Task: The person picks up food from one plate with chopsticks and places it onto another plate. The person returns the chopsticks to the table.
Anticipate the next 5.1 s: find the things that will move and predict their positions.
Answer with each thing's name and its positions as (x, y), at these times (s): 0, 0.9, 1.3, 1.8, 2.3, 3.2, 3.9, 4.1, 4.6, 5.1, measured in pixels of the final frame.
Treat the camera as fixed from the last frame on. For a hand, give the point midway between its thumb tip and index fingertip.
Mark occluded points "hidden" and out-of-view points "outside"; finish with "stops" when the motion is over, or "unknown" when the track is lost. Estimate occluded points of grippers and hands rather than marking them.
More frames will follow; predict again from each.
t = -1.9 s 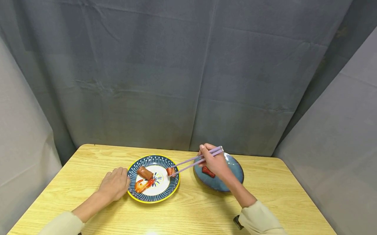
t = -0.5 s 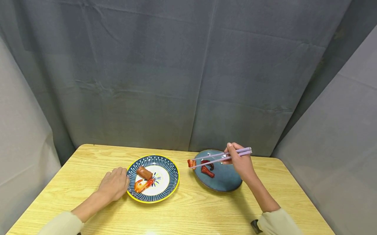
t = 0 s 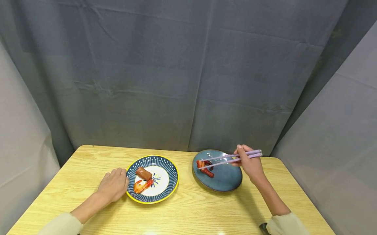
pair of purple chopsticks: (230, 159) (244, 163) (247, 166) (247, 167) (247, 167) (246, 168) (235, 166) (232, 166) (216, 168) (204, 169)
striped pork belly piece: (201, 164) (213, 168) (217, 171) (218, 173) stops
right hand: (240, 149) (252, 153) (255, 156) (255, 157) (255, 158) (255, 158) (245, 156) (240, 157) (225, 158) (212, 158)

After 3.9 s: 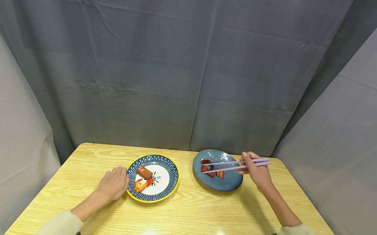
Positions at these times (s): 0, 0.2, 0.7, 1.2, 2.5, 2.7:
pair of purple chopsticks: (236, 165) (233, 165) (217, 168) (205, 168) (177, 169) (174, 169)
right hand: (246, 156) (240, 156) (226, 158) (213, 157) (184, 158) (181, 158)

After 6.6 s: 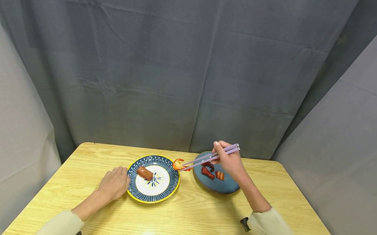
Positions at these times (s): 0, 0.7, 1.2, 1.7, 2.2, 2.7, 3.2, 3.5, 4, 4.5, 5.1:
pair of purple chopsticks: (210, 157) (225, 157) (231, 158) (237, 158) (240, 159) (242, 159) (244, 160) stops
orange shrimp: (180, 166) (195, 163) (201, 163) (208, 164) (213, 163) (216, 164) (219, 165) stops
right hand: (218, 147) (233, 147) (238, 148) (245, 149) (247, 149) (249, 150) (250, 151) stops

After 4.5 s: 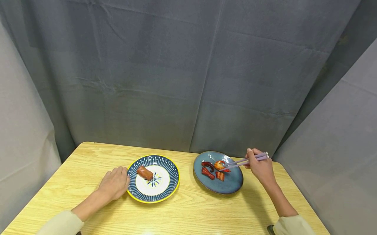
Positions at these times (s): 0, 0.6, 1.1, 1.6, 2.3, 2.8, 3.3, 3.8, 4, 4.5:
pair of purple chopsticks: (244, 162) (246, 162) (247, 163) (249, 161) (228, 159) (216, 159) (201, 161) (189, 159) (185, 160) (179, 162)
right hand: (251, 153) (252, 154) (253, 155) (254, 153) (238, 150) (227, 150) (213, 150) (202, 149) (197, 149) (191, 152)

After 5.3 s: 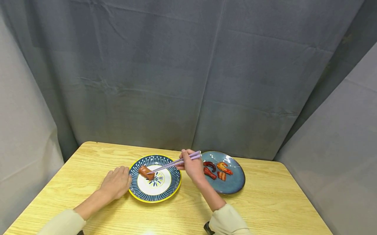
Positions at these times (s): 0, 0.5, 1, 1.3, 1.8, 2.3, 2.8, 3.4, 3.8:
pair of purple chopsticks: (174, 163) (172, 164) (172, 163) (174, 163) (174, 163) (170, 166) (170, 166) (179, 164) (182, 163)
thick brown sausage piece: (147, 173) (147, 173) (147, 173) (147, 173) (147, 173) (144, 174) (145, 174) (153, 172) (156, 169)
right hand: (187, 153) (184, 154) (185, 153) (187, 152) (187, 153) (182, 154) (183, 154) (191, 153) (195, 151)

